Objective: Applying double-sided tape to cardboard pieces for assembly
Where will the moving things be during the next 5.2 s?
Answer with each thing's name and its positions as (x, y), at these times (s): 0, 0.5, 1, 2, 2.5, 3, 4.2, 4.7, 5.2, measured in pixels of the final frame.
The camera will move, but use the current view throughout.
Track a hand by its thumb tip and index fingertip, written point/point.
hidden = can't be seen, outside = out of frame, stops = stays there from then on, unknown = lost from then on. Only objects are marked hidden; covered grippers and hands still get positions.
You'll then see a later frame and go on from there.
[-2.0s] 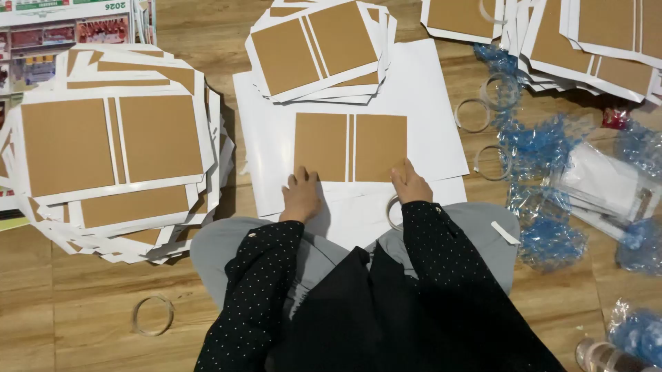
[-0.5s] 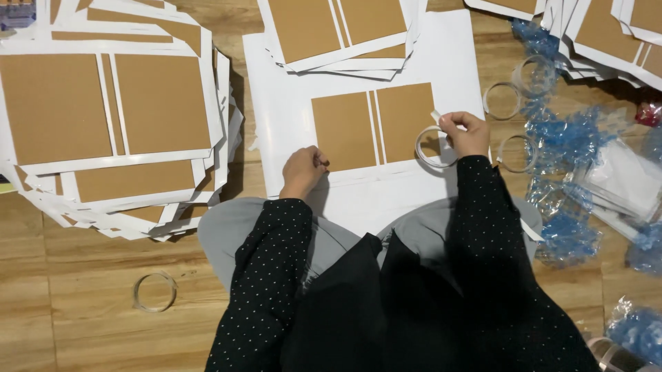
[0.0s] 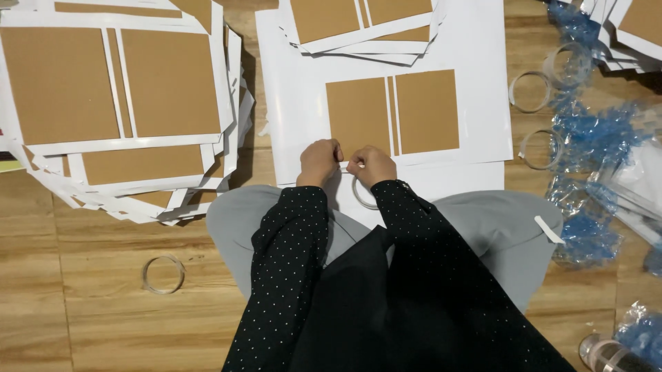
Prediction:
brown cardboard cover with white paper border: (392, 116) (392, 117) (392, 116) (392, 111) (392, 112) (392, 112) (375, 111) stops
roll of white double-sided tape: (369, 190) (368, 191) (367, 190) (454, 166) (482, 162) (478, 164) hidden hidden hidden
left hand: (336, 165)/(338, 159) (334, 167)/(339, 160) (339, 168)/(339, 160) (336, 160)/(338, 150) (334, 160)/(337, 149) (334, 162)/(337, 147) (416, 183)/(424, 158) (340, 187)/(327, 166) (416, 185)/(426, 158)
right hand: (349, 168)/(351, 166) (350, 167)/(352, 167) (351, 168)/(352, 168) (429, 153)/(435, 148) (458, 149)/(463, 145) (460, 147)/(463, 147) (437, 153)/(439, 155) (437, 154)/(439, 154) (438, 156)/(439, 159)

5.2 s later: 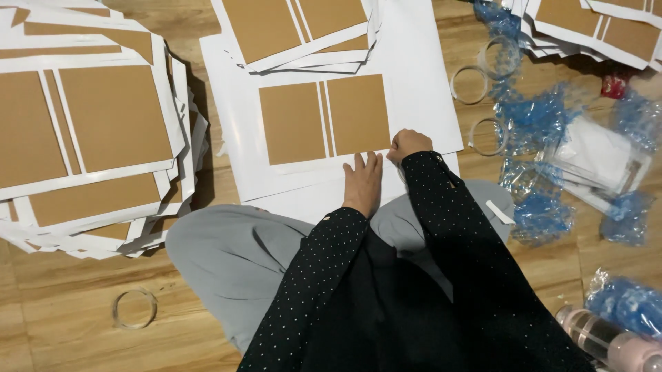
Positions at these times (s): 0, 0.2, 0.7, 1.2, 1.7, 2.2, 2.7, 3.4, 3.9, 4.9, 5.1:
brown cardboard cover with white paper border: (325, 119) (324, 119) (323, 117) (321, 120) (320, 122) (331, 132) (329, 129) (332, 87) stops
roll of white double-sided tape: hidden hidden hidden (394, 192) (394, 192) (394, 192) (394, 192) (394, 192) (394, 192) (358, 200) (364, 194)
left hand: (373, 183)/(378, 157) (371, 187)/(381, 158) (369, 182)/(377, 156) (364, 188)/(359, 168) (294, 152)/(265, 147) (282, 156)/(269, 153) (308, 148)/(296, 144) (296, 84)/(251, 52) (337, 175)/(336, 157) (323, 174)/(317, 154) (298, 162)/(298, 149)
right hand: (393, 153)/(395, 156) (395, 154)/(396, 157) (408, 118)/(414, 118) (378, 121)/(394, 137) (356, 154)/(381, 133) (373, 162)/(390, 142) (364, 162)/(382, 147) (330, 193)/(342, 163) (354, 174)/(360, 163) (353, 174)/(353, 170) (361, 168)/(362, 165)

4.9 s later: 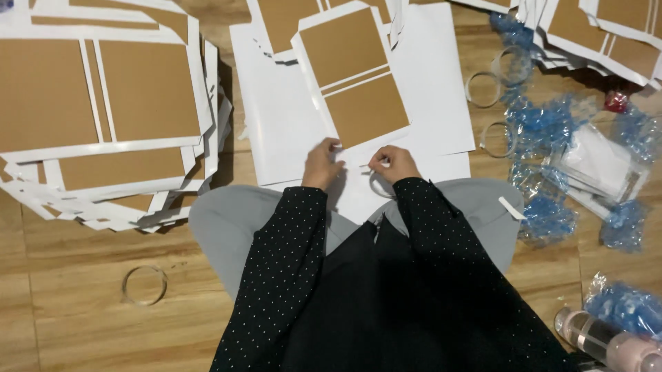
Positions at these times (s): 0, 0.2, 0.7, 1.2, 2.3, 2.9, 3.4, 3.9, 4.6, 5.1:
roll of white double-sided tape: (385, 183) (389, 179) (381, 160) (385, 158) (383, 179) (379, 167) (377, 165) (378, 165) (378, 165) (404, 151)
left hand: (343, 164)/(339, 144) (320, 150)/(322, 137) (347, 155)/(351, 153) (346, 155)/(351, 152) (335, 169)/(345, 159) (335, 177)/(345, 157) (337, 177)/(345, 158) (339, 180)/(345, 158) (344, 187)/(351, 158) (345, 191)/(352, 157)
right hand: (372, 165)/(372, 162) (379, 160)/(381, 158) (367, 148)/(368, 146) (367, 149)/(368, 147) (362, 162)/(365, 160) (362, 151)/(363, 151) (361, 152)/(363, 150) (362, 151)/(363, 151) (360, 151)/(363, 149) (380, 146)/(387, 138)

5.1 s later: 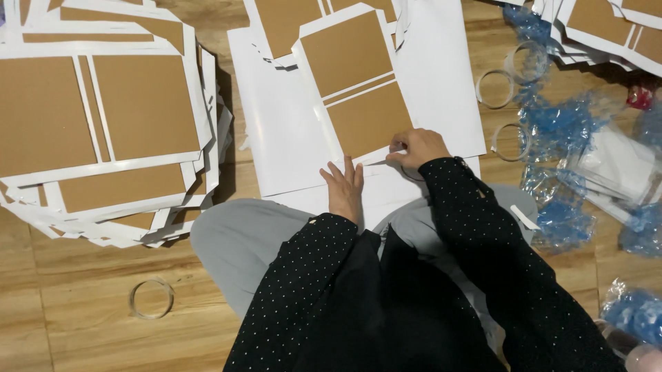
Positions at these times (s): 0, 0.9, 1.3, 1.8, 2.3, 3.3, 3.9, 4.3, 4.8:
brown cardboard cover with white paper border: (359, 89) (360, 88) (359, 88) (359, 89) (354, 99) (353, 98) (355, 110) (356, 120) (370, 122)
roll of white double-sided tape: (413, 168) (439, 153) (438, 153) (433, 167) (427, 180) (427, 219) stops
left hand: (352, 205)/(359, 169) (347, 198)/(357, 167) (346, 198)/(357, 167) (355, 189)/(355, 167) (382, 190)/(394, 162) (380, 197)/(391, 167) (344, 161)/(315, 137) (341, 161)/(316, 147) (348, 166)/(325, 146)
right hand: (388, 156)/(394, 146) (416, 141)/(419, 140) (418, 138)/(419, 141) (416, 136)/(418, 139) (405, 157)/(407, 157) (406, 127)/(414, 141) (382, 156)/(401, 140) (379, 175)/(397, 157) (395, 167)/(411, 156)

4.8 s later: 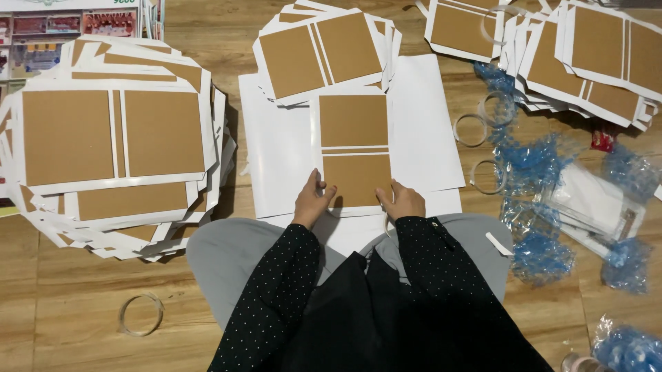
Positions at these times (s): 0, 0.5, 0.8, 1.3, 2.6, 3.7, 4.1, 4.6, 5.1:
brown cardboard cover with white paper border: (355, 151) (363, 139) (382, 148) (354, 158) (358, 151) stops
roll of white double-sided tape: (393, 227) (393, 227) (393, 227) (409, 202) (371, 211) (326, 213) (325, 214) (326, 214) (332, 215)
left hand: (334, 188)/(315, 171) (344, 189)/(336, 171) (337, 140)/(330, 118) (322, 209)/(320, 185) (318, 197)/(325, 182) (316, 197)/(317, 191) (317, 197)/(316, 190) (318, 200)/(316, 184) (314, 189)/(314, 181)
right hand: (377, 190)/(393, 183) (374, 192)/(380, 187) (364, 199)/(368, 199) (413, 162)/(407, 152) (359, 193)/(362, 194) (325, 195)/(327, 196) (323, 197)/(326, 196) (322, 198)/(326, 197) (327, 202)/(329, 201)

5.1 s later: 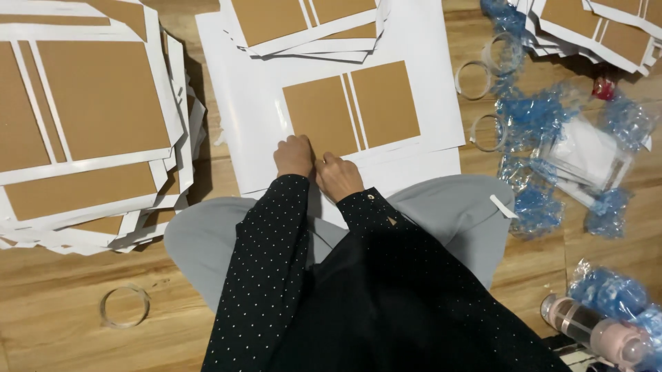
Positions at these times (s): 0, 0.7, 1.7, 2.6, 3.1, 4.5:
roll of white double-sided tape: (334, 193) (408, 159) (442, 160) (435, 160) stops
left hand: (302, 155)/(302, 145) (300, 159)/(301, 146) (307, 171)/(299, 147) (305, 169)/(300, 148) (306, 169)/(300, 148) (394, 170)/(396, 148)
right hand: (321, 171)/(323, 170) (384, 142)/(398, 144) (424, 145)/(427, 139) stops

